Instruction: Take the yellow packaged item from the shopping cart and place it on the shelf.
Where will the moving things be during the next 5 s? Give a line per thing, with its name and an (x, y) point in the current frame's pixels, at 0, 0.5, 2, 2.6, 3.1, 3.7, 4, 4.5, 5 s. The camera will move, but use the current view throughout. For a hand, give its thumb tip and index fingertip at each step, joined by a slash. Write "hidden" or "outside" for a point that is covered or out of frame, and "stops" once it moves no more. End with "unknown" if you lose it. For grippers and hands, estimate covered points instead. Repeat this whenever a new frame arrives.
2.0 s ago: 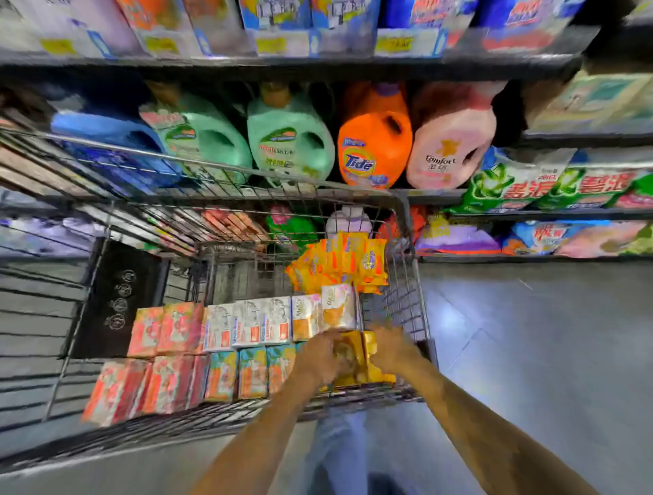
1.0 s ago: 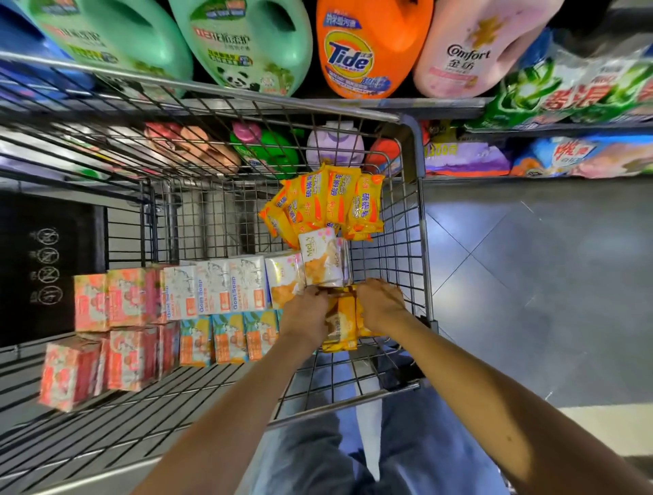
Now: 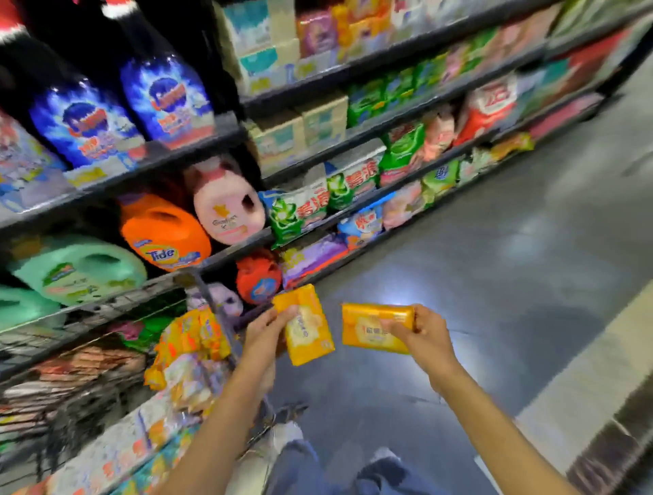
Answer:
yellow soap box: (304, 325) (450, 306) outside outside outside outside stops
yellow soap box: (379, 328) (541, 325) outside outside outside outside outside outside outside
left hand: (299, 310)/(301, 307) (451, 288)/(450, 290) outside outside outside outside outside outside outside
right hand: (380, 321)/(391, 319) (549, 321)/(553, 319) outside outside outside outside outside outside outside

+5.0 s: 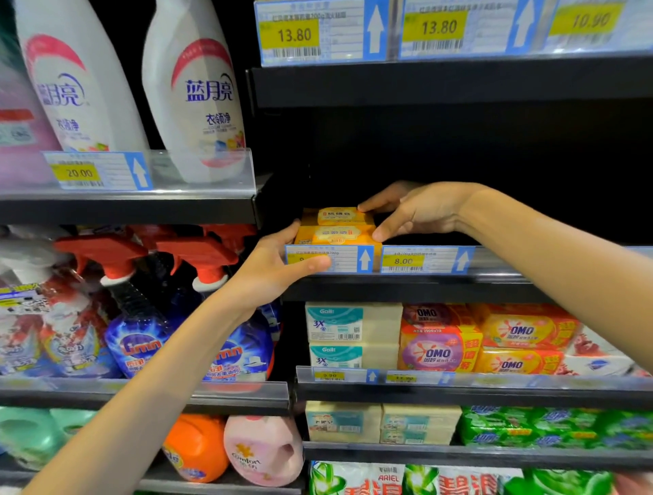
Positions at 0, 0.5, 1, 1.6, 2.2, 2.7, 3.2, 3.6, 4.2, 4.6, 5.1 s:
left hand: (322, 261)/(310, 221) (327, 262)/(296, 216) (328, 445)/(284, 392) unknown
right hand: (372, 244)/(354, 215) (359, 229)/(357, 202) (387, 441)/(375, 382) outside unknown

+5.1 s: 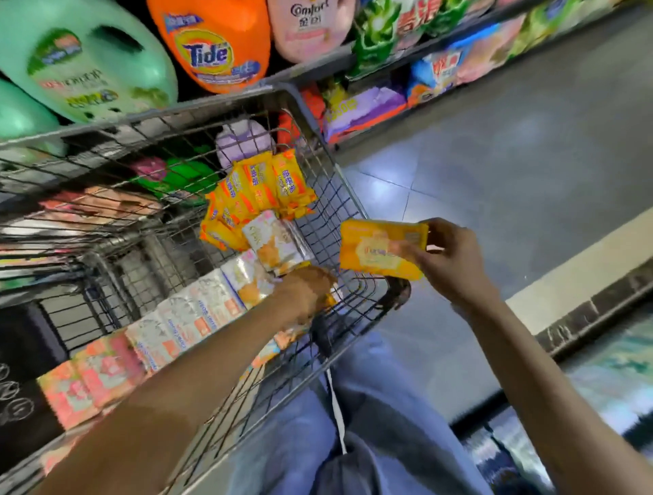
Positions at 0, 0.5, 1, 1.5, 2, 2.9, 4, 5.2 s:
yellow soap box: (322, 292) (321, 300) (302, 264) (458, 284) (583, 304) outside hidden hidden
yellow soap box: (383, 249) (377, 261) (434, 262) (621, 339) outside outside hidden hidden
left hand: (330, 297)/(328, 283) (325, 282)/(324, 275) (311, 259)/(295, 272) (506, 301)/(494, 309) (652, 315)/(650, 324) outside unknown
right hand: (387, 241)/(402, 236) (384, 252)/(396, 252) (448, 257)/(447, 255) (649, 345)/(636, 329) outside outside unknown

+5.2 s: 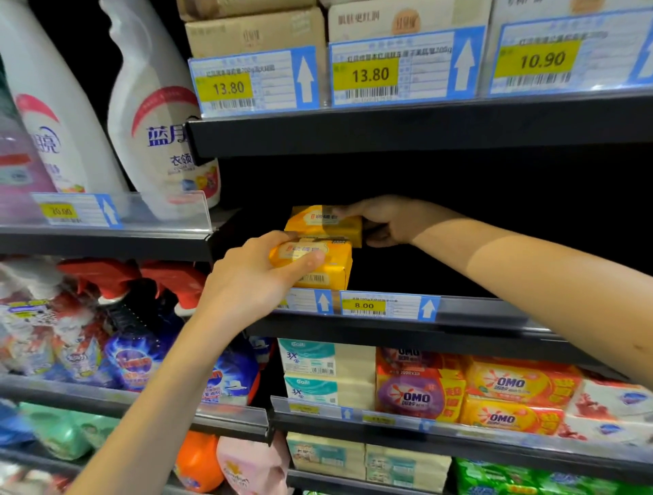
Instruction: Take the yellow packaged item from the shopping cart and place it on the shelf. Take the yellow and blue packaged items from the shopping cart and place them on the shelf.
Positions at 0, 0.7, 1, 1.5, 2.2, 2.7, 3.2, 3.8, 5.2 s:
yellow soap box: (324, 223) (309, 228) (310, 228) (310, 228) (310, 228) hidden hidden hidden hidden
left hand: (325, 247)/(303, 229) (274, 250)/(292, 260) (261, 243)/(280, 244) (258, 250)/(290, 252) (220, 405)/(212, 356) unknown
right hand: (332, 213)/(345, 215) (317, 219)/(319, 219) (322, 210)/(328, 214) (320, 241)/(322, 238) (290, 447)/(287, 357) outside unknown

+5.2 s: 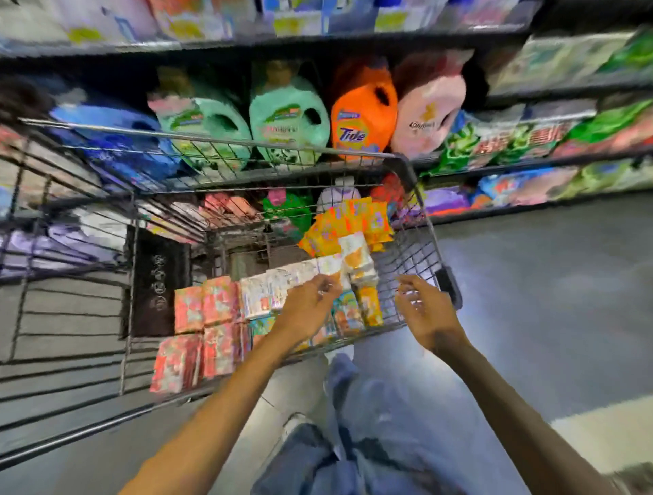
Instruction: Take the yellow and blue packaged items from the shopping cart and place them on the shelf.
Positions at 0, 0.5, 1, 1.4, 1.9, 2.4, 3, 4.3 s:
yellow soap box: (369, 304) (369, 304) (369, 307) (374, 310) (387, 300) (394, 270) (568, 383) outside
blue and orange soap box: (347, 312) (347, 312) (344, 306) (350, 302) (357, 298) (347, 261) (477, 310) outside
left hand: (338, 285)/(337, 285) (350, 308)/(340, 315) (359, 307)/(332, 307) (363, 301)/(333, 304) (380, 301)/(352, 303) (365, 268)/(343, 257) (485, 304)/(482, 305) outside
right hand: (395, 297)/(393, 283) (372, 296)/(381, 295) (365, 304)/(364, 306) (361, 302)/(378, 298) (378, 294)/(385, 288) (388, 265)/(399, 263) (600, 395)/(568, 374) outside

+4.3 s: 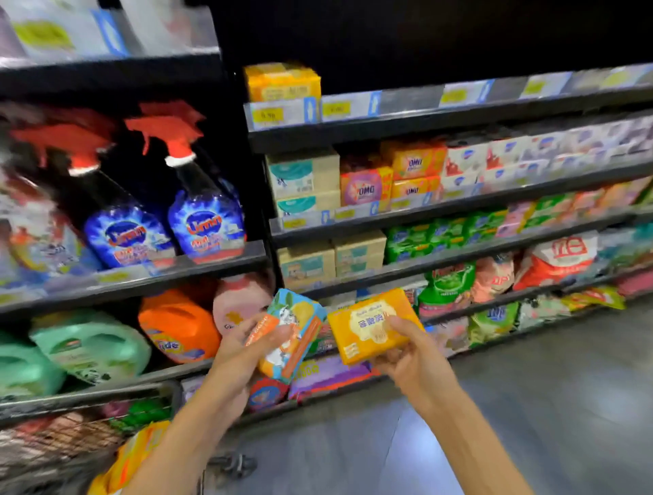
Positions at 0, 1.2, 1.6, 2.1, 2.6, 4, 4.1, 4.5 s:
yellow soap box: (374, 325) (308, 22) (290, 32) (281, 20) (273, 21) (370, 19) stops
blue and orange soap box: (287, 334) (245, 124) (237, 136) (240, 140) (241, 140) (359, 86) (359, 87) (352, 94)
left hand: (297, 337)/(288, 320) (261, 121)/(249, 129) (252, 132)/(243, 139) (252, 128)/(244, 139) (249, 132)/(244, 137) (368, 82)/(361, 74) (365, 81)/(359, 73) (359, 85)/(351, 81)
right hand: (382, 322)/(378, 320) (282, 25)/(286, 37) (266, 38)/(269, 50) (279, 67)/(259, 43) (273, 66)/(260, 39) (412, 95)/(417, 90) stops

